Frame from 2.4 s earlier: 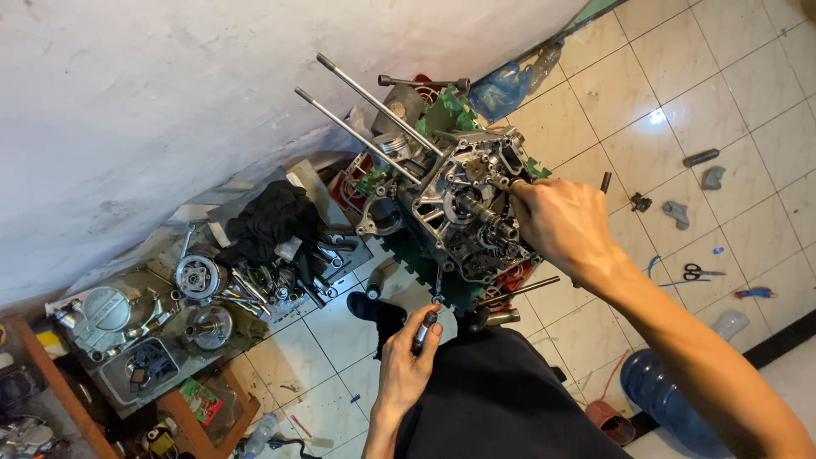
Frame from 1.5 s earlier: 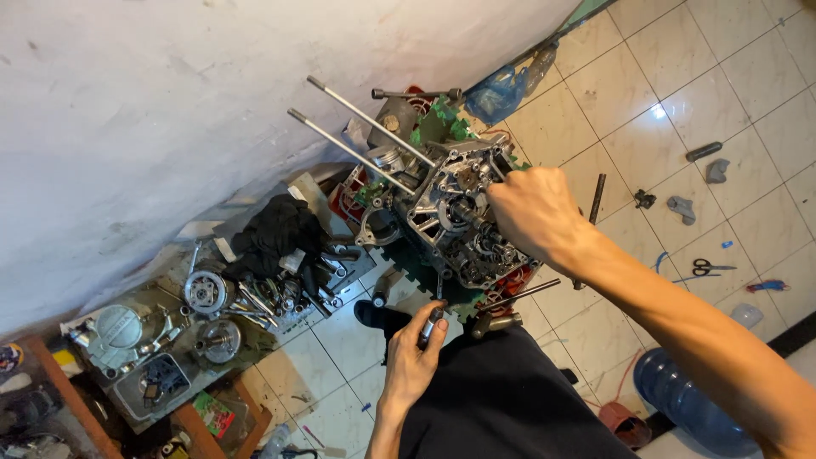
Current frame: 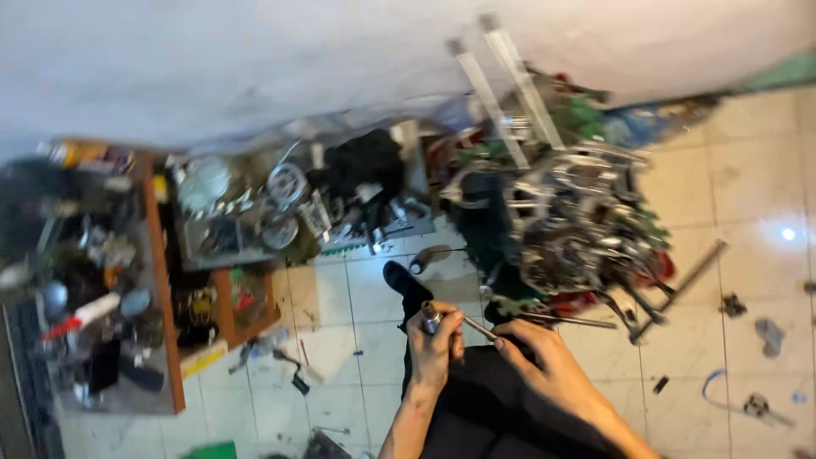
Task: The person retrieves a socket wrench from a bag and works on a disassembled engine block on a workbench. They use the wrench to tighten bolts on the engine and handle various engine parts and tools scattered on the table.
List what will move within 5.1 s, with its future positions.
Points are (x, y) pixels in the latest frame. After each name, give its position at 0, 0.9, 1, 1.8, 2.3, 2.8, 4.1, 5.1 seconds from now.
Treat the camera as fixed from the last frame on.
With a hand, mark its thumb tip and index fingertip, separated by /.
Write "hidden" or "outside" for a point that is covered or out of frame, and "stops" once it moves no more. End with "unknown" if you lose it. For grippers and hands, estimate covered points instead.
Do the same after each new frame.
metal impact driver: (431, 319) (242, 323) (240, 324) (223, 317) (206, 370) (200, 363) (148, 353) (177, 374)
steel screwdriver bit: (478, 328) (259, 330) (253, 337) hidden hidden hidden hidden hidden
left hand: (456, 312)/(456, 315) (256, 309)/(260, 313) (255, 312)/(256, 320) (222, 300)/(225, 304) (201, 356)/(208, 357) (200, 347)/(202, 351) (147, 338)/(143, 338) (178, 363)/(180, 362)
right hand: (498, 345)/(496, 333) (334, 266)/(336, 269) (348, 244)/(353, 247) (207, 307)/(203, 297) (149, 302)/(140, 295) (153, 309)/(138, 308) (126, 296)/(120, 293) (162, 330)/(149, 334)

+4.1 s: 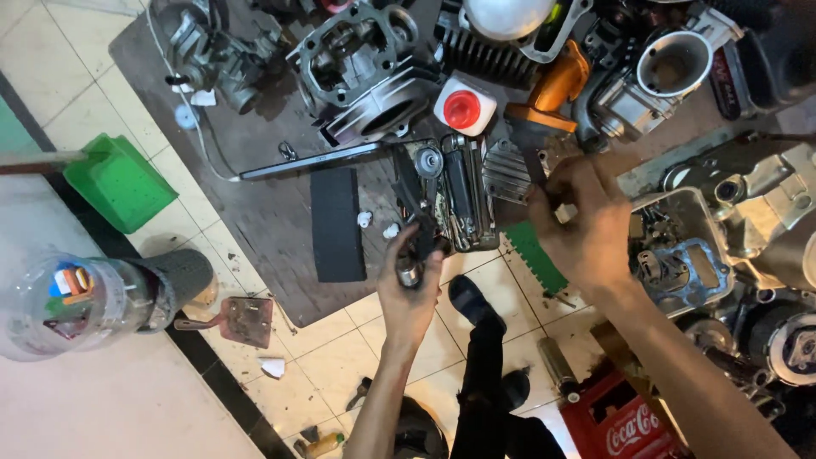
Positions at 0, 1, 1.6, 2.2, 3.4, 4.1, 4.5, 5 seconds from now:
metal impact driver: (409, 270) (383, 322) (413, 332) (433, 332) (440, 335) (448, 340) (434, 346) (442, 346)
locking pliers: (409, 189) (427, 182) (420, 175) stops
left hand: (440, 254)/(419, 226) (402, 313)/(403, 309) (436, 325)/(437, 325) (457, 324)/(459, 322) (461, 330)/(464, 330) (470, 336)/(473, 333) (455, 344)/(457, 342) (463, 342)/(466, 338)
right hand: (538, 189)/(555, 186) (454, 256)/(428, 228) (474, 235)/(461, 209) (466, 289)/(467, 238) (468, 283)/(488, 242) (472, 279)/(474, 247) (487, 259)/(471, 214) (458, 256)/(480, 249)

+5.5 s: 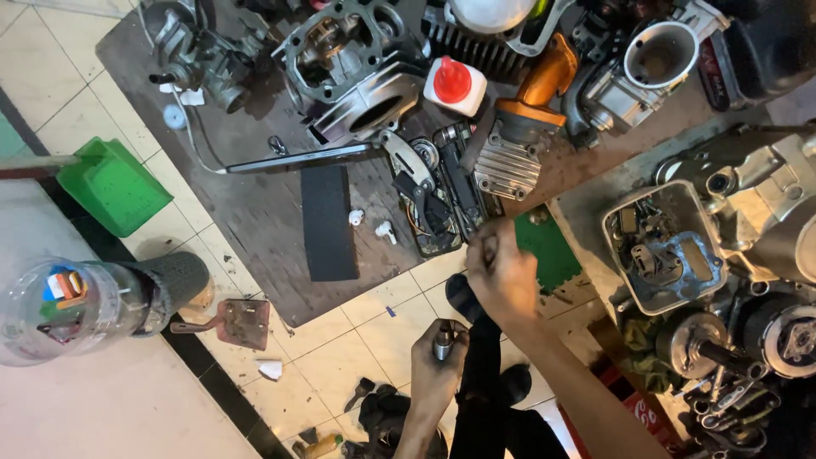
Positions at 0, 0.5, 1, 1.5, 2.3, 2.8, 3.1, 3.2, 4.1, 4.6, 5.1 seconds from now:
metal impact driver: (442, 344) (439, 347) (429, 347) (433, 347) (443, 348) (450, 390) (439, 389) (434, 389) outside outside outside
locking pliers: (414, 172) (417, 161) (473, 173) (459, 188) (461, 216) hidden hidden hidden hidden hidden hidden
left hand: (464, 337)/(466, 335) (457, 343)/(460, 341) (450, 344)/(453, 342) (451, 344)/(454, 341) (464, 346)/(465, 348) (472, 376)/(473, 380) (459, 383)/(461, 386) (458, 376)/(459, 382) outside outside outside
right hand: (473, 240)/(483, 230) (435, 217)/(419, 183) (477, 204)/(490, 186) (442, 208)/(450, 190) (469, 301)/(458, 279) (438, 251)/(433, 241) (443, 254)/(443, 249) (453, 270)/(452, 263) outside outside outside

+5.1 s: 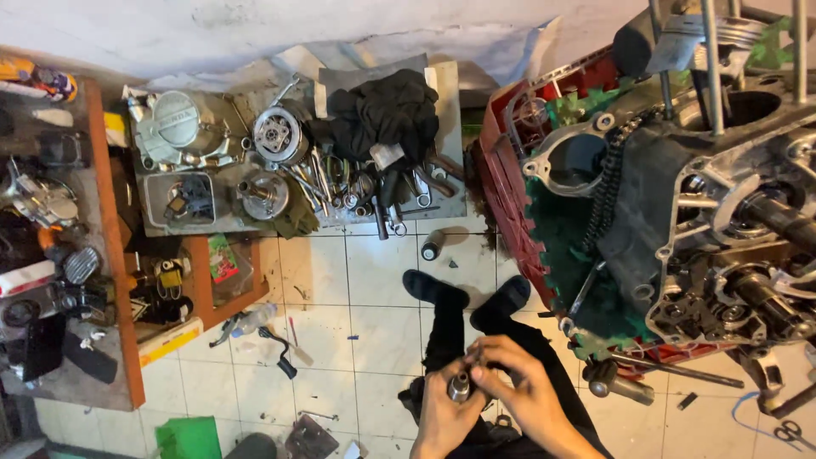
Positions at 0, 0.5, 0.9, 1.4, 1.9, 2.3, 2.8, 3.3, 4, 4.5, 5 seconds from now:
metal impact driver: (459, 388) (464, 394) (466, 316) (653, 217) (634, 218) (629, 218) (635, 219) (627, 215) (625, 318) (694, 450) (654, 452)
long dark screwdriver bit: (474, 363) (510, 294) outside outside outside outside outside outside outside outside outside
left hand: (486, 386)/(482, 368) (485, 396)/(475, 399) (506, 317)/(496, 311) (681, 215)/(683, 149) (683, 217)/(680, 151) (678, 217)/(680, 155) (679, 220)/(689, 155) (667, 220)/(677, 164) (711, 316)/(663, 319) outside/(712, 429) outside/(669, 438)
right hand: (474, 379)/(474, 363) (514, 318)/(500, 300) outside outside outside outside outside outside outside outside outside

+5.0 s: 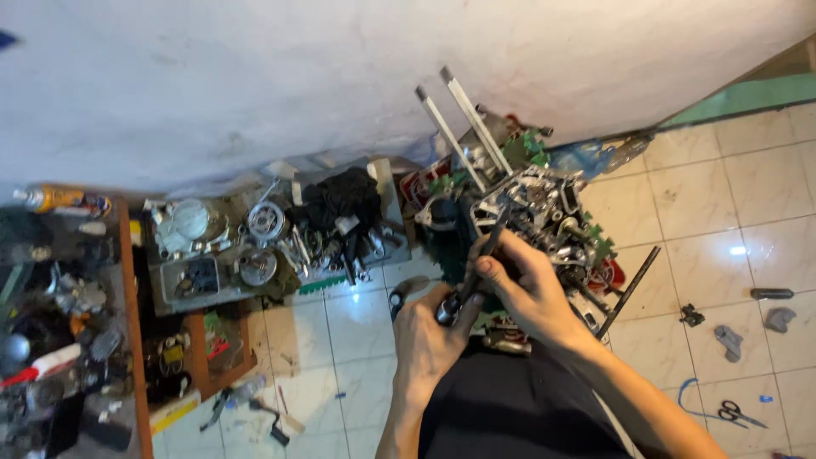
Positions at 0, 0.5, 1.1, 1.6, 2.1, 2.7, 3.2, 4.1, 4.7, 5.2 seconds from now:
metal impact driver: (449, 307) (459, 317) (467, 385) (475, 353) (386, 374) (382, 357) (401, 368) (346, 389) (432, 372) (549, 375)
steel screwdriver bit: hidden hidden hidden (493, 364) (487, 324) hidden hidden hidden hidden hidden
long dark screwdriver bit: (486, 252) (502, 272) (491, 344) (433, 315) (361, 314) (383, 293) (354, 303) (361, 307) (366, 309) hidden
left hand: (480, 296)/(458, 304) (479, 308)/(465, 310) (481, 387)/(477, 370) (485, 327)/(493, 339) (390, 334)/(394, 353) (381, 323)/(392, 329) (367, 319)/(380, 324) (341, 415)/(333, 390) (428, 375)/(431, 347) (562, 361)/(535, 364)
right hand: (481, 264)/(477, 260) (490, 281)/(492, 278) (477, 356)/(477, 349) (505, 379)/(507, 369) (504, 345)/(501, 332) (493, 335)/(497, 320) (466, 356)/(465, 339) (354, 382)/(359, 376) (451, 364)/(442, 372) (566, 138)/(564, 107)

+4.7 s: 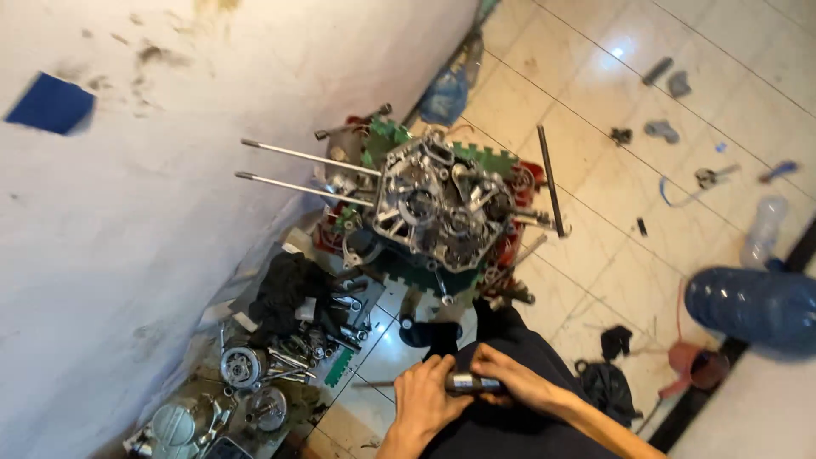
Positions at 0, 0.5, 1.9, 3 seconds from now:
metal impact driver: (469, 382) (550, 309) (530, 339) (394, 374)
wooden-handled mallet: (344, 150) (344, 150) hidden (606, 166)
left hand: (467, 388)/(451, 364) (550, 288)/(533, 309) (539, 319)/(521, 337) (415, 353)/(414, 352)
right hand: (477, 361)/(478, 373) (403, 112)/(379, 90) unknown

